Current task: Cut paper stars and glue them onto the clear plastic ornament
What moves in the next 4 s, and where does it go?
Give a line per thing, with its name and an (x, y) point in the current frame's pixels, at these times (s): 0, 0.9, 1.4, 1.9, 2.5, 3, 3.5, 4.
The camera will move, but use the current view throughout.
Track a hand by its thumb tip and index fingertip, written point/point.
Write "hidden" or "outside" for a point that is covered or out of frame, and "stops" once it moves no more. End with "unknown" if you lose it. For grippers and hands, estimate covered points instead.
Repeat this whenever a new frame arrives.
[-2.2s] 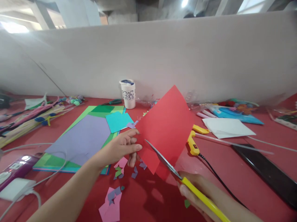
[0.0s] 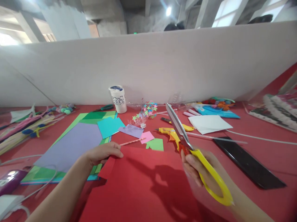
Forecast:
yellow-handled scissors: (193, 150) (178, 146) (172, 163) (168, 171) (167, 172) (172, 154) (168, 163) (168, 146)
large red paper sheet: (142, 188) (147, 197) stops
small red paper piece: (107, 168) (155, 158) (137, 143) (140, 144) (142, 145) (151, 158) (156, 164) (153, 150)
left hand: (125, 155)/(115, 157) (154, 162)/(150, 154) (138, 145)/(130, 144) (140, 146)/(136, 147) (141, 148)/(138, 149) (153, 161)/(150, 156) (154, 164)/(150, 166) (154, 152)/(151, 154)
right hand: (181, 152)/(187, 164) (162, 158)/(171, 157) (163, 175)/(171, 169) (162, 179)/(175, 185) (159, 184)/(173, 186) (160, 160)/(169, 171) (159, 174)/(164, 175) (158, 157)/(166, 167)

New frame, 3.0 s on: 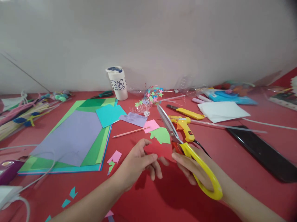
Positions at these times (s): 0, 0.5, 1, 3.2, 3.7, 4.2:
yellow-handled scissors: (183, 146) (177, 155) (178, 137) (178, 165) hidden hidden
small red paper piece: (158, 149) (163, 156) (160, 141) (137, 129) stops
left hand: (161, 153)/(156, 147) (161, 156)/(156, 157) (161, 143)/(158, 145) (140, 133)/(135, 140) (140, 133)/(135, 140) (140, 133)/(138, 140)
right hand: (168, 152)/(178, 163) (167, 167)/(173, 168) (166, 148)/(175, 159) (173, 175)/(186, 182) unknown

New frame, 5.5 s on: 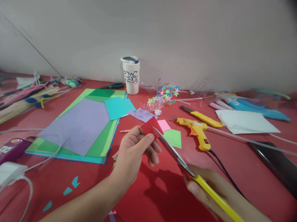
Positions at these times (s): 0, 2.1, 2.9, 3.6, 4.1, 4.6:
small red paper piece: (151, 128) (151, 128) (153, 133) stops
left hand: (154, 133)/(147, 140) (154, 133)/(149, 140) (155, 134)/(151, 143) (154, 136)/(149, 142) (154, 135)/(147, 144) (156, 135)/(151, 145)
right hand: (187, 186)/(192, 194) (184, 180)/(191, 193) (193, 184)/(204, 192) (194, 188)/(200, 194) (187, 180)/(180, 180) unknown

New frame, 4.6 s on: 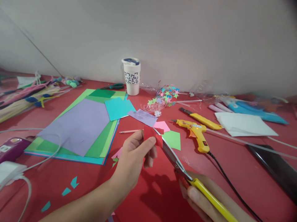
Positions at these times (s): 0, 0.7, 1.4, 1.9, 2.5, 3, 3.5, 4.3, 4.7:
small red paper piece: (153, 136) (152, 136) (147, 126) (148, 128) (151, 129) stops
left hand: (155, 136)/(150, 147) (155, 136)/(151, 146) (149, 129)/(142, 131) (149, 130)/(144, 137) (151, 132)/(145, 138) (151, 132)/(144, 137) (152, 132)/(145, 139) stops

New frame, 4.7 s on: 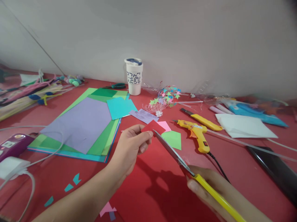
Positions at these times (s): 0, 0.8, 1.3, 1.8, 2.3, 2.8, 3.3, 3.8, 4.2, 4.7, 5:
right hand: (181, 178)/(193, 195) (182, 177)/(194, 194) (192, 183)/(204, 193) (188, 179)/(197, 197) (185, 180)/(196, 200) (187, 184)/(193, 202) (186, 179)/(198, 197) (189, 184)/(197, 195) (185, 183)/(192, 194) (183, 181)/(203, 194) (181, 175)/(196, 190)

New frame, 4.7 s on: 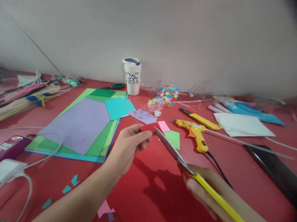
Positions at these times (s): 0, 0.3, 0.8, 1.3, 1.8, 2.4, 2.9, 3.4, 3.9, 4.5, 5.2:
left hand: (153, 131)/(149, 139) (155, 131)/(150, 139) (152, 132)/(147, 139) (151, 133)/(144, 140) (151, 133)/(141, 140) (152, 134)/(142, 141) (152, 135)/(144, 141) (151, 131)/(145, 139) (151, 132)/(144, 140) (150, 131)/(144, 140) (152, 131)/(148, 139)
right hand: (180, 181)/(201, 194) (179, 174)/(194, 189) (182, 181)/(196, 192) (190, 188)/(199, 196) (187, 184)/(201, 194) (190, 185)/(197, 195) (186, 181)/(181, 178) (185, 183)/(194, 200) (187, 184)/(194, 201) (186, 183)/(198, 198) (188, 183)/(202, 193)

